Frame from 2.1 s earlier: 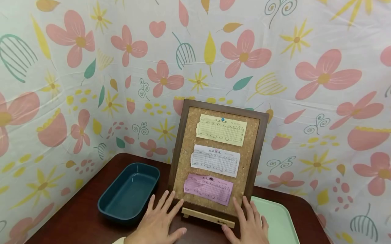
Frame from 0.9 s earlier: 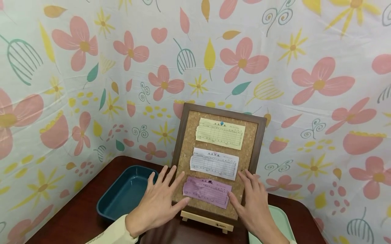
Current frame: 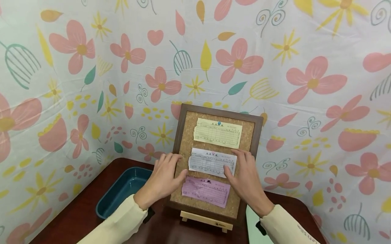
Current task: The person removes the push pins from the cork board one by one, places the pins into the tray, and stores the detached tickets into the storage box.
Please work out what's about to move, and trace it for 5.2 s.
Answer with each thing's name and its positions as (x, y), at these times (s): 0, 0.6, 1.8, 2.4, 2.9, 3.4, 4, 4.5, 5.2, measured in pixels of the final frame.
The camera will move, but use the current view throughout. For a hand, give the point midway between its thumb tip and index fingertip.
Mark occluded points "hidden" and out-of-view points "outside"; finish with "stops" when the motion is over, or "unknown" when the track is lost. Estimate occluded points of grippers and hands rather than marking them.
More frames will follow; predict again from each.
left hand: (191, 164) (191, 148) (198, 132) (202, 130) (204, 129) (205, 129) (204, 129) (203, 128) (199, 126)
right hand: (235, 158) (238, 146) (231, 130) (225, 125) (225, 124) (224, 123) (224, 124) (224, 124) (228, 126)

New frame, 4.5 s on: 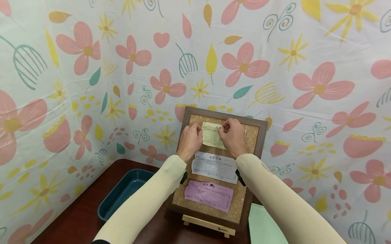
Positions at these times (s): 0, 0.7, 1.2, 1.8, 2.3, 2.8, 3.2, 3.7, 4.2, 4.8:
yellow paper ticket: (221, 136) (219, 135) (210, 135) (195, 134) (187, 133) (177, 133) (165, 134) (154, 146) (143, 163) (139, 188)
left hand: (207, 131) (203, 129) (194, 131) (180, 130) (171, 130) (161, 131) (149, 134) (138, 143) (132, 157) (132, 178)
right hand: (229, 128) (233, 130) (242, 135) (253, 144) (258, 147) (266, 151) (272, 156) (277, 168) (279, 187) (275, 211)

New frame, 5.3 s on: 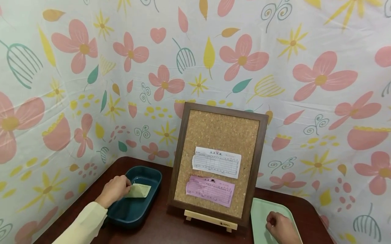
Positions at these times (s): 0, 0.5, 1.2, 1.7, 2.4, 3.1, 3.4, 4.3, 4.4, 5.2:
yellow paper ticket: (138, 191) (144, 182) (143, 187) (135, 193) stops
left hand: (136, 190) (137, 186) (135, 203) (141, 190) (162, 176) (174, 177) (178, 176) (191, 166) (192, 165) (197, 159)
right hand: (275, 224) (276, 230) (277, 233) (276, 220) (272, 199) (265, 197) (260, 193) (251, 186) (249, 184) (234, 170)

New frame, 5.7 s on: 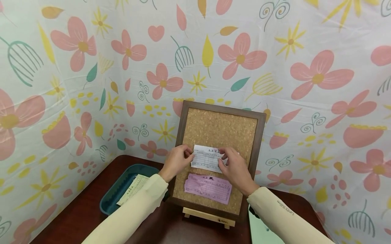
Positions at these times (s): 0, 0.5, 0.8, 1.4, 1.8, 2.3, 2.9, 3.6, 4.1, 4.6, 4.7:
white paper ticket: (214, 159) (214, 160) (214, 160) (214, 160) (213, 160) (213, 160) (213, 160) (207, 158) (199, 157) (190, 155) (188, 154)
left hand: (199, 154) (201, 152) (200, 153) (200, 153) (201, 153) (200, 153) (201, 152) (194, 151) (186, 150) (176, 149) (174, 149)
right hand: (225, 155) (222, 151) (221, 150) (220, 150) (220, 151) (220, 151) (221, 152) (226, 155) (234, 158) (242, 162) (244, 163)

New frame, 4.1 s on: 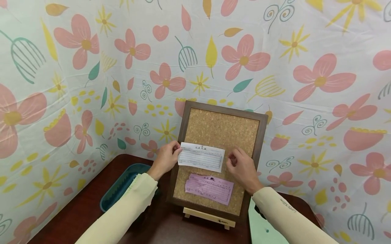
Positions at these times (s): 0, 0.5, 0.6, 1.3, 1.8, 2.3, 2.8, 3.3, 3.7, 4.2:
white paper ticket: (201, 157) (192, 155) (190, 154) (172, 154) (157, 157) (144, 163) (133, 179) (136, 185) (137, 186) (138, 191)
left hand: (188, 150) (178, 149) (176, 149) (157, 151) (141, 155) (130, 165) (125, 176) (129, 191) (129, 194) (137, 191)
right hand: (235, 159) (244, 163) (246, 164) (254, 171) (261, 179) (266, 192) (267, 208) (267, 225) (266, 231) (266, 234)

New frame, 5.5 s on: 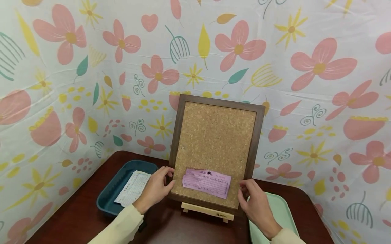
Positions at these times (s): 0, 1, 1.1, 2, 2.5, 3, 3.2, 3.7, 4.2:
pink paper ticket: (206, 183) (206, 183) (205, 183) (203, 182) (202, 182) (201, 182) (202, 182) (202, 182) (196, 180)
left hand: (182, 177) (194, 175) (194, 175) (195, 177) (195, 176) (195, 176) (194, 175) (192, 174) (183, 173)
right hand: (246, 188) (226, 181) (224, 178) (215, 174) (214, 174) (214, 175) (215, 176) (222, 178) (230, 182)

